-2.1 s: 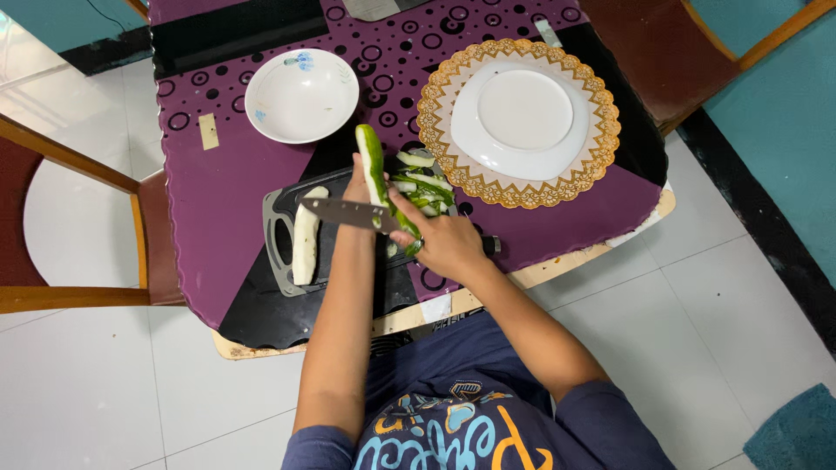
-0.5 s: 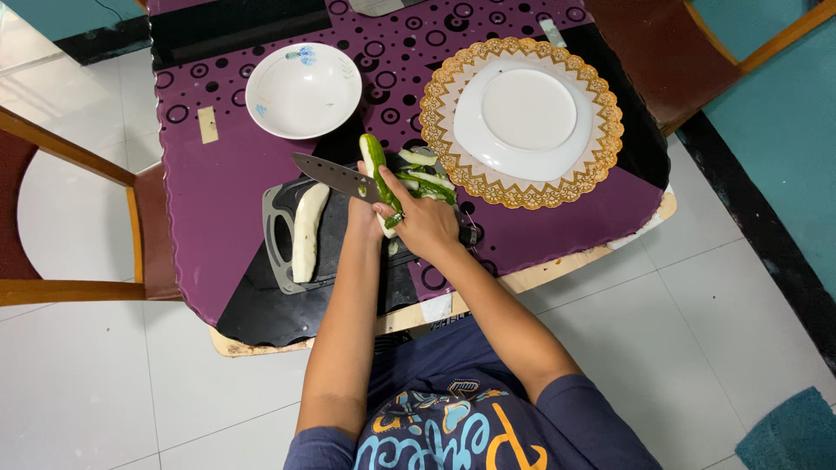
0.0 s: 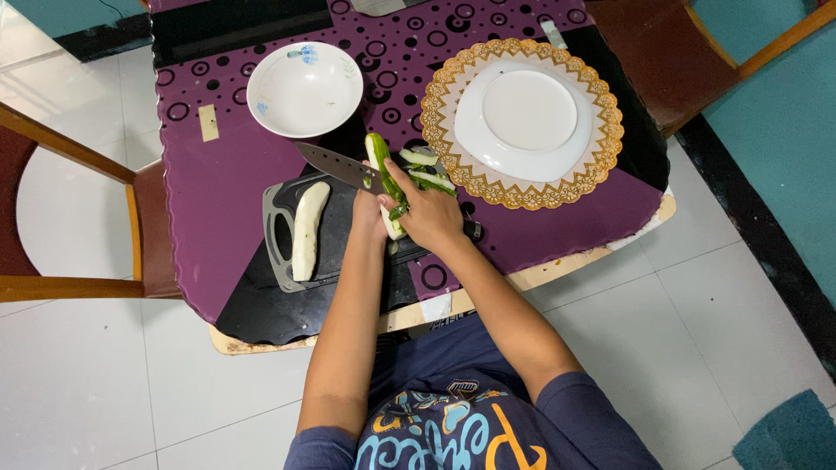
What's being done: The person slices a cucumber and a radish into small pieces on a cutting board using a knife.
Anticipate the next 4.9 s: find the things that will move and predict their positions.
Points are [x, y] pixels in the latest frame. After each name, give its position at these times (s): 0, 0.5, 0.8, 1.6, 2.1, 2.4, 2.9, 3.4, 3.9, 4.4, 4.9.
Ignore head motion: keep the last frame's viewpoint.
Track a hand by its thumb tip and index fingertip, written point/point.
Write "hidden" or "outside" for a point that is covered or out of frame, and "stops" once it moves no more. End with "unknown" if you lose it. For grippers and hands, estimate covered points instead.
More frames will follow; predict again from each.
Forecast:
kitchen knife with perforated blade: [370, 180] [367, 172] [367, 168] [374, 147] [397, 175] [402, 167] [382, 206] [382, 229] stops
partly peeled green cucumber: [385, 185] [385, 187] [386, 189] [376, 203] [361, 195] [358, 195] [353, 170] stops
left hand: [365, 161]/[385, 162] [372, 169]/[384, 165] [369, 168]/[387, 166] [355, 177]/[378, 188] [366, 183]/[367, 169] [336, 163]/[361, 171] [327, 149]/[357, 167] stops
right hand: [382, 200]/[387, 157] [378, 193]/[385, 153] [378, 190]/[387, 156] [389, 157]/[387, 163] [408, 203]/[422, 167] [428, 198]/[438, 173] [403, 226]/[424, 225] [397, 250]/[424, 240] [393, 251]/[423, 244] stops

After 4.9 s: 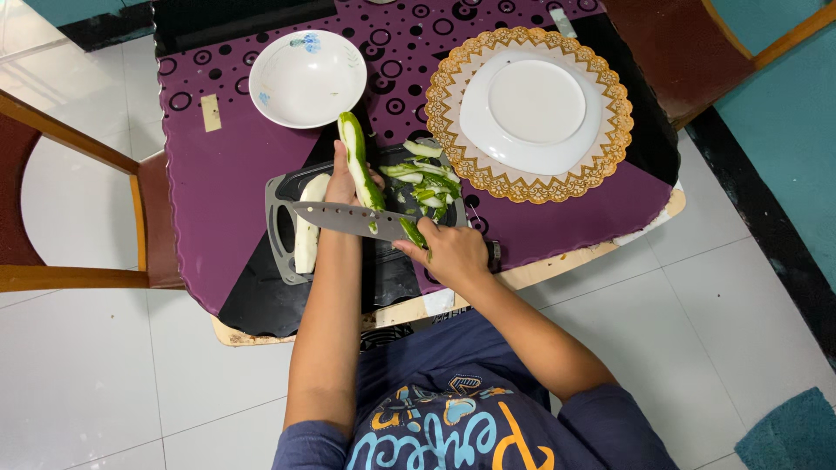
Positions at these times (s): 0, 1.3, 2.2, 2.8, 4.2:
kitchen knife with perforated blade: [383, 225] [380, 194] [377, 207] [380, 204] [385, 197]
partly peeled green cucumber: [359, 164] [382, 171] [368, 166] [372, 169] [382, 188]
left hand: [332, 140]/[360, 162] [361, 148]/[385, 163] [342, 143]/[370, 157] [348, 147]/[374, 159] [364, 165]/[384, 169]
right hand: [395, 246]/[430, 238] [393, 215]/[425, 213] [394, 230]/[423, 217] [398, 225]/[426, 218] [401, 216]/[426, 215]

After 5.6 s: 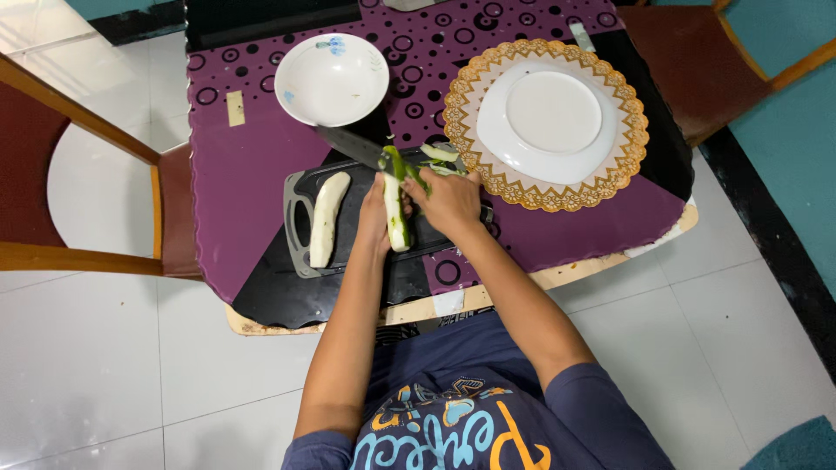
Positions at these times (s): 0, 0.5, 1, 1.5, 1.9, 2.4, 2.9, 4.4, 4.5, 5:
kitchen knife with perforated blade: [385, 161] [399, 159] [403, 159] [403, 165] [414, 172] [417, 174] [416, 165] [402, 190] [402, 192] [411, 189]
partly peeled green cucumber: [395, 200] [385, 201] [376, 200] [376, 197] [384, 204] [381, 210] [375, 198] [367, 180] [370, 185] [377, 207]
left hand: [378, 174]/[399, 181] [368, 171]/[389, 181] [374, 170]/[384, 175] [389, 185]/[372, 176] [403, 193]/[350, 149] [389, 194]/[380, 190] [381, 178]/[385, 173] [353, 173]/[371, 174] [359, 176]/[374, 179] [374, 202]/[368, 193]
right hand: [404, 179]/[423, 180] [413, 176]/[429, 186] [415, 189]/[438, 180] [420, 179]/[443, 179] [423, 191]/[445, 178] [431, 205]/[441, 171] [433, 199]/[425, 167] [427, 217]/[446, 199] [427, 219]/[448, 213] [429, 213]/[447, 221]

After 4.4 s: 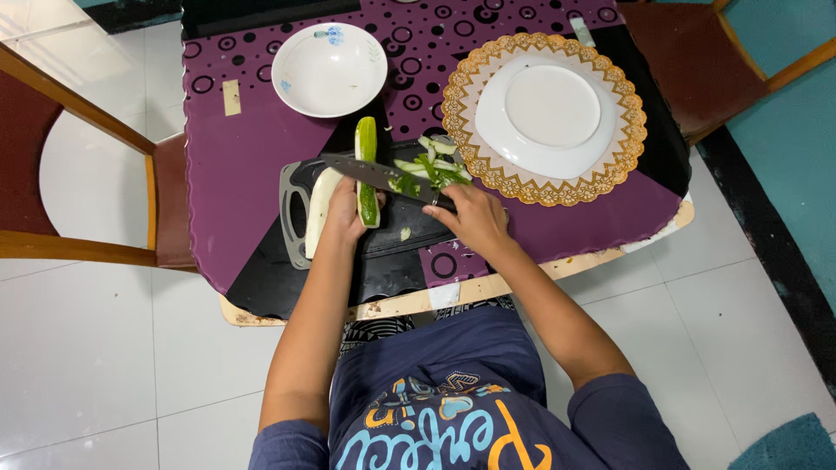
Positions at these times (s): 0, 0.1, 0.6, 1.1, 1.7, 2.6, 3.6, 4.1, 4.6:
kitchen knife with perforated blade: [402, 183] [402, 185] [412, 182] [418, 173] [395, 213] [396, 214] [393, 205] [393, 200] [405, 185]
partly peeled green cucumber: [367, 172] [369, 177] [377, 199] [375, 208] [369, 199] [375, 201] [378, 201] [378, 204] [378, 209]
left hand: [353, 165]/[371, 166] [359, 168]/[374, 171] [374, 194]/[368, 185] [369, 259]/[363, 232] [369, 242]/[352, 225] [376, 228]/[359, 210] [378, 231]/[364, 211] stops
right hand: [428, 210]/[446, 193] [427, 212]/[448, 207] [429, 207]/[447, 216] [437, 202]/[451, 214] [415, 236]/[430, 225] [411, 235]/[435, 231] [405, 226]/[430, 225] [404, 221]/[431, 221] [413, 202]/[438, 204]

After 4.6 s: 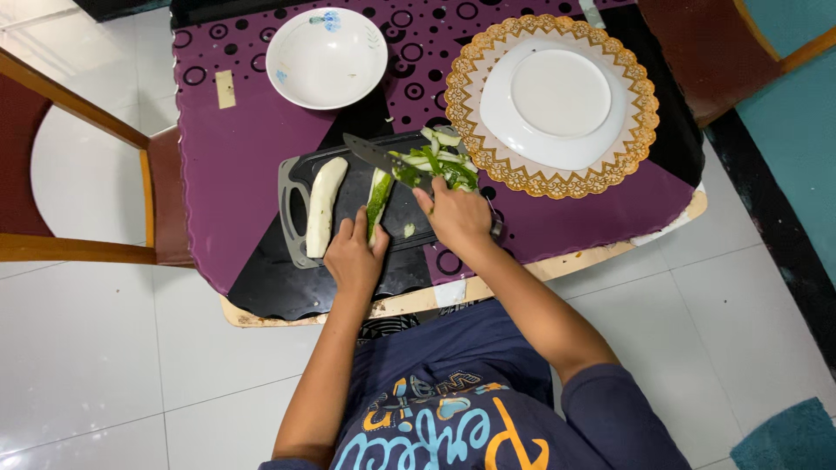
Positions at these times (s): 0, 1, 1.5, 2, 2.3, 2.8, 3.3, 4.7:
kitchen knife with perforated blade: [405, 171] [403, 190] [389, 175] [402, 151] [400, 163] [393, 193] [396, 193] [391, 180]
left hand: [377, 225]/[364, 206] [378, 226]/[366, 206] [383, 227]/[370, 207] [370, 231]/[358, 210] [380, 228]/[348, 190] [374, 192]/[365, 182] stops
right hand: [414, 189]/[440, 190] [415, 213]/[441, 211] [397, 193]/[423, 193] [416, 173]/[436, 187] [417, 182]/[434, 204] [407, 213]/[431, 218] [408, 215]/[431, 218] [400, 202]/[424, 202]

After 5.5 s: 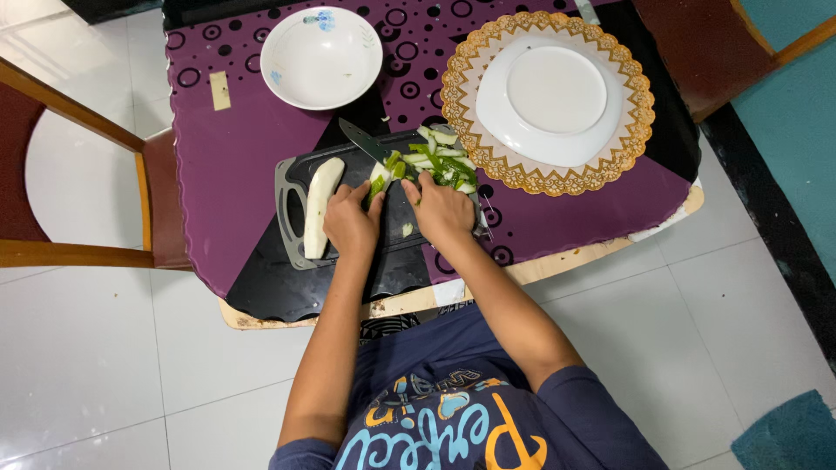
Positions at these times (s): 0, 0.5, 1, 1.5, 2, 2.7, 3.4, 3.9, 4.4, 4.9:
kitchen knife with perforated blade: [395, 163] [413, 159] [421, 154] [414, 162] [395, 202] [386, 223] [388, 213] stops
partly peeled green cucumber: [374, 191] [373, 190] [336, 171] [372, 188] stops
left hand: [381, 197]/[367, 183] [369, 218]/[355, 184] [321, 165]/[296, 154] [380, 169]/[374, 154] [368, 212]/[356, 188] [365, 224]/[348, 218] [370, 222]/[354, 207] stops
right hand: [404, 182]/[424, 189] [432, 174]/[425, 202] [444, 172]/[423, 194] [434, 189]/[438, 195] [409, 221]/[419, 219] [403, 247]/[422, 245] [401, 235]/[419, 234] [401, 224]/[421, 223] [404, 227]/[423, 225] [404, 231]/[423, 229]

